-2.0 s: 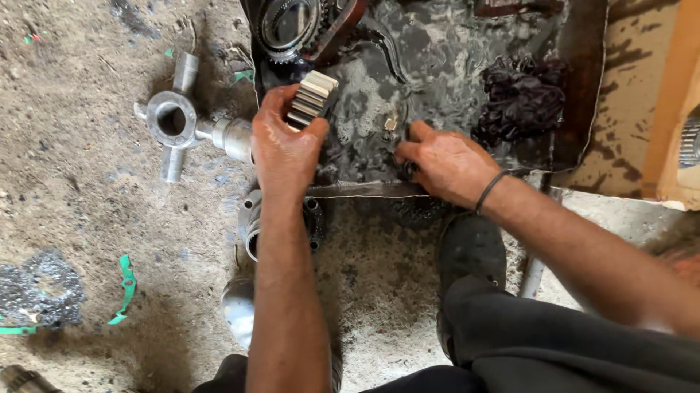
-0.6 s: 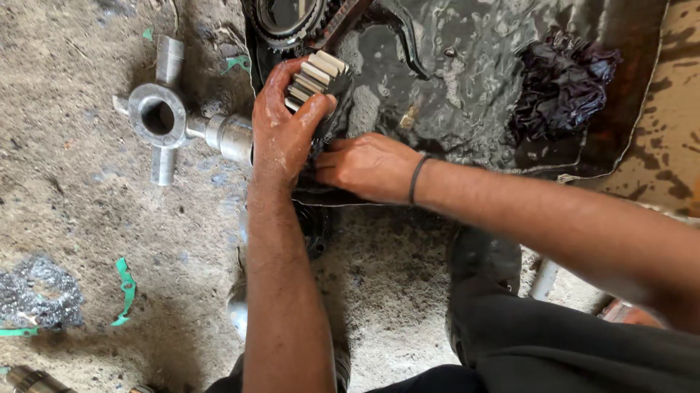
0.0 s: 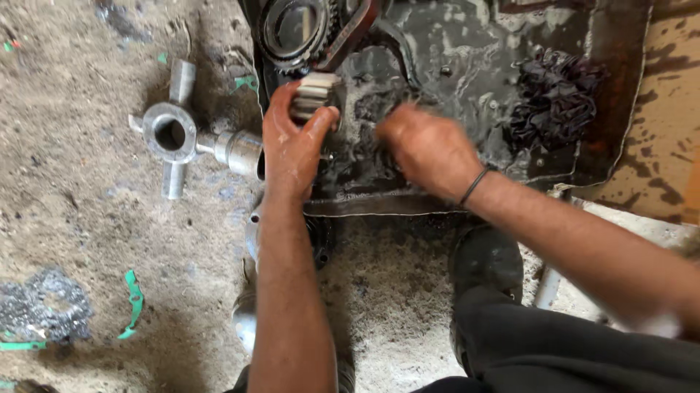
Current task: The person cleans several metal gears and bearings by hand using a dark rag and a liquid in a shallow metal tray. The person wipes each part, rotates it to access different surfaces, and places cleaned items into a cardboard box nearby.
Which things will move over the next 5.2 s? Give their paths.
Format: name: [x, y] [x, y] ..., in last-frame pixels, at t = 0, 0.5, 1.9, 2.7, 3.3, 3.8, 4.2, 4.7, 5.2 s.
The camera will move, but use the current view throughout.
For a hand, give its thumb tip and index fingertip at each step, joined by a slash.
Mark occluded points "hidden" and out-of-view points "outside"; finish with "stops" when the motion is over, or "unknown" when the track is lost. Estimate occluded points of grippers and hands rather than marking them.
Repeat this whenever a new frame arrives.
silver spur gear: [316, 99] [338, 122] [332, 117] [334, 118] [335, 119] [336, 120] [341, 121] [362, 124] [387, 118]
left hand: [331, 109]/[309, 83] [328, 110]/[332, 106] [328, 110]/[330, 100] [331, 109]/[327, 102] [333, 110]/[328, 101] [335, 112]/[329, 104] [335, 113]/[334, 104] [367, 138]/[344, 112] [400, 155]/[399, 84]
right hand: [404, 139]/[382, 130] [375, 134]/[358, 104] [365, 140]/[345, 107] [366, 128]/[351, 105] [359, 120]/[358, 109] [356, 119]/[360, 107] [362, 129]/[359, 108] [391, 138]/[394, 117] [469, 155]/[484, 80]

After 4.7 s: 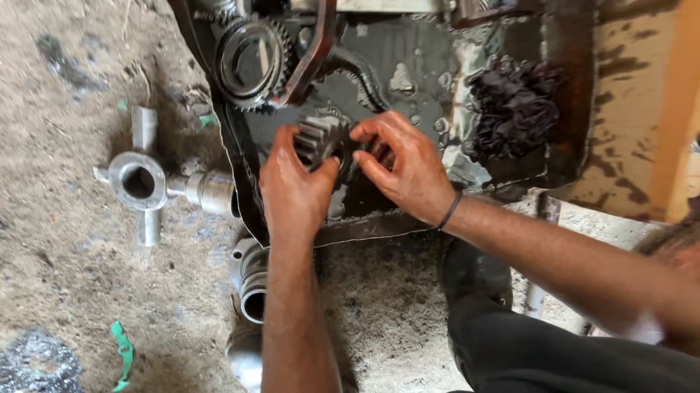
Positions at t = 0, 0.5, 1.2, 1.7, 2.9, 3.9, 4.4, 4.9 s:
silver spur gear: [326, 146] [329, 146] [494, 108] outside outside stops
small needle roller bearings: hidden hidden [594, 142] outside hidden hidden hidden hidden
dark rag: [516, 107] [516, 107] [516, 107] [516, 107] [516, 107] [448, 115] [470, 80] [481, 87]
wide toothed ring gear: [252, 61] [252, 61] [252, 61] [252, 61] hidden [229, 26] [217, 47] [311, 75]
left hand: [332, 160]/[306, 137] [356, 184]/[345, 115] [520, 112]/[517, 26] [307, 66]/[320, 62] [330, 44]/[332, 39] [249, 94]/[233, 58] [231, 79]/[209, 51] [315, 86]/[300, 69]
right hand: [356, 158]/[356, 137] [418, 183]/[423, 107] outside/[683, 64] outside outside [445, 119]/[448, 86] [464, 114]/[498, 43] [461, 124]/[493, 52]

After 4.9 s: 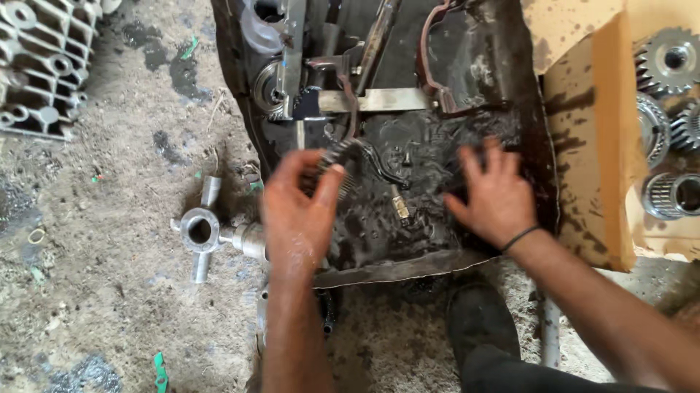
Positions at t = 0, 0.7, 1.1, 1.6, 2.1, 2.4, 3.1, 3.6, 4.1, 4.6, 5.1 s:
dark rag: [481, 175] [463, 184] [477, 197] [409, 209] [453, 189] [452, 196] [411, 211] [428, 237] [448, 204] [445, 219] [484, 201]
wide toothed ring gear: [334, 169] [419, 194] [439, 202] [407, 201] [417, 199] [411, 202] [407, 208] [424, 206] [429, 199] [442, 218] [459, 187]
thin synchronizer ring: hidden hidden hidden hidden hidden hidden hidden hidden [414, 193] [406, 201] [366, 231]
left hand: [335, 175]/[327, 166] [392, 188]/[392, 185] [411, 192]/[411, 194] [388, 188]/[407, 176] [389, 195]/[397, 192] [383, 197]/[394, 189] [392, 201]/[397, 189] [398, 196]/[403, 184] [417, 206]/[422, 190] [413, 200]/[418, 190] [368, 244]/[359, 256]
right hand: [457, 202]/[471, 150] [475, 178]/[462, 166] [504, 166]/[486, 161] [409, 175]/[416, 160] [455, 197]/[458, 162] [466, 201]/[454, 173] [437, 196]/[412, 188] [432, 223]/[432, 223] [465, 197]/[450, 168] [470, 221]/[460, 198] [489, 187]/[494, 175]

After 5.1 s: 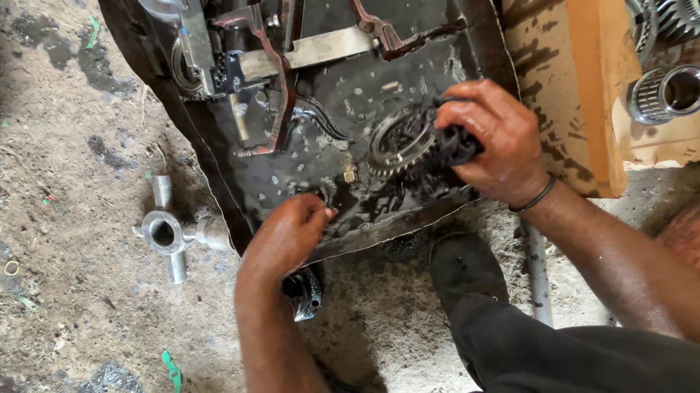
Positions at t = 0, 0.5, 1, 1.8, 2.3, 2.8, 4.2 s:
dark rag: [451, 142] [437, 157] [391, 190] [418, 155] [332, 182] [332, 199] [420, 108]
wide toothed ring gear: [402, 140] [383, 155] [318, 169] [314, 172] [318, 178] [323, 193] [307, 174]
thin synchronizer ring: [326, 199] [334, 218] hidden hidden hidden hidden hidden
left hand: [329, 214]/[325, 226] [324, 183]/[322, 195] [260, 158]/[334, 129] [281, 153]/[305, 124] [306, 164]/[333, 142] [317, 154]/[345, 156] [265, 163]/[298, 132]
right hand: [446, 130]/[446, 115] [425, 155]/[429, 132] [401, 192]/[387, 174] [420, 171]/[402, 136] [336, 153]/[316, 133] [340, 215]/[316, 206] [419, 102]/[424, 71]

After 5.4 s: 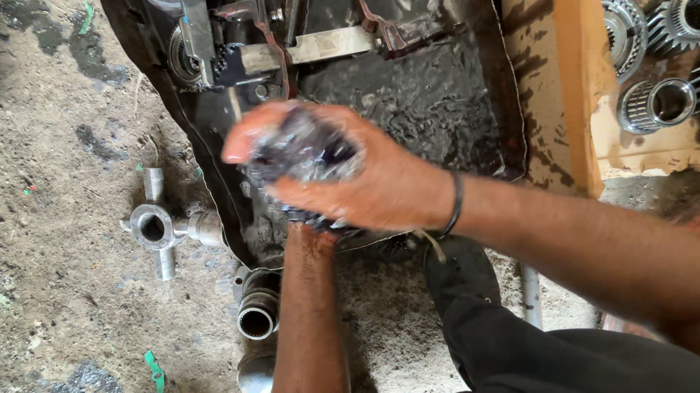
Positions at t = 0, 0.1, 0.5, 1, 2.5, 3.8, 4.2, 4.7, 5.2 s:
dark rag: [306, 158] [289, 172] [288, 198] [287, 190] [398, 140] [325, 206] [395, 127] [397, 142] [328, 161]
wide toothed ring gear: [308, 210] [310, 209] [316, 207] [324, 204] [300, 165] [314, 163] [288, 172] [301, 170] [321, 175]
left hand: [289, 153]/[320, 130] [290, 159]/[324, 134] [277, 152]/[314, 131] [285, 136]/[321, 135] [249, 159]/[279, 120] [263, 151]/[330, 130] [229, 160]/[285, 124] [256, 156]/[286, 122] [273, 154]/[314, 136]
right hand: [294, 213]/[270, 196] [246, 204]/[236, 179] [305, 204]/[295, 183] [341, 190]/[297, 176] [400, 145]/[390, 128] [323, 209]/[321, 178] [393, 129]/[389, 103] [406, 151]/[393, 133] [340, 139]/[329, 123]

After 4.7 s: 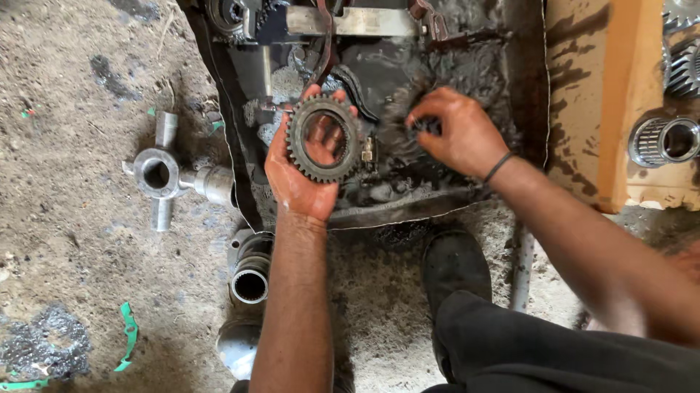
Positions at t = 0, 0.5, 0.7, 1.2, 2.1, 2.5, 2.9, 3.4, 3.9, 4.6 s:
dark rag: [424, 127] [364, 128] [406, 129] [427, 117] [427, 117] [427, 117] [430, 125] [438, 128] [393, 95] [383, 122]
wide toothed ring gear: [324, 139] [343, 147] [314, 139] [271, 160] [340, 177] hidden hidden hidden hidden hidden
thin synchronizer ring: hidden hidden hidden hidden [414, 125] [390, 136] [353, 122] [358, 129] [380, 91] [363, 116]
left hand: [281, 116]/[316, 88] [300, 116]/[342, 107] [293, 122]/[307, 96] [257, 134]/[269, 117] [372, 198]/[341, 160] [326, 124]/[344, 129] [328, 122]/[334, 111] [341, 138]/[338, 120] [369, 128]/[362, 102] [349, 128]/[348, 109]
right hand: [424, 140]/[414, 121] [368, 114]/[360, 96] [400, 132]/[396, 115] [349, 207]/[333, 197] [456, 106]/[435, 99] [432, 108]/[408, 109] [430, 148]/[424, 110] [429, 133]/[417, 103] [392, 115]/[398, 78] [393, 150]/[382, 115]

